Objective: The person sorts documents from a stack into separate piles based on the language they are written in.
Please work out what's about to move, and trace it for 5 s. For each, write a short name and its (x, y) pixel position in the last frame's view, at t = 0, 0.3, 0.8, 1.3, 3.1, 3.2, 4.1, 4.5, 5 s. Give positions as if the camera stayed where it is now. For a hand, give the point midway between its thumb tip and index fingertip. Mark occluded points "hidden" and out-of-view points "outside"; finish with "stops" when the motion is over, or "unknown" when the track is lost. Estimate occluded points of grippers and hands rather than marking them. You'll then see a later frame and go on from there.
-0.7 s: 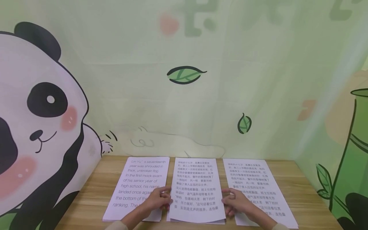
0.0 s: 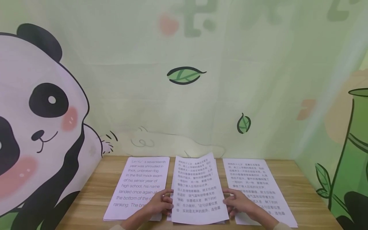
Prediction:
white sheet with Chinese text: (198, 188) (200, 185) (207, 182) (218, 181) (257, 189) (257, 189) stops
left hand: (172, 192) (174, 191) (179, 188) (190, 186) (230, 191) (229, 191) (222, 186) (205, 185) (172, 187)
right hand: (218, 190) (221, 189) (228, 187) (239, 186) unknown

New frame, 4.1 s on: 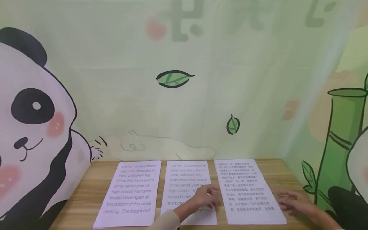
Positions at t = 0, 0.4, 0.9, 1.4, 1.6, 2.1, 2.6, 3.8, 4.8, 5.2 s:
white sheet with English text: (188, 190) (188, 190) (188, 190) (188, 190) (188, 190) (189, 190) (190, 191) (190, 191) (171, 185) (157, 182)
left hand: (214, 187) (197, 187) (164, 190) (159, 193) (160, 194) (163, 194) (164, 191) (163, 198) (144, 192) (131, 191)
right hand: (270, 190) (253, 190) (227, 194) (215, 195) (214, 196) (211, 196) (210, 193) (208, 198) (192, 192) (179, 190)

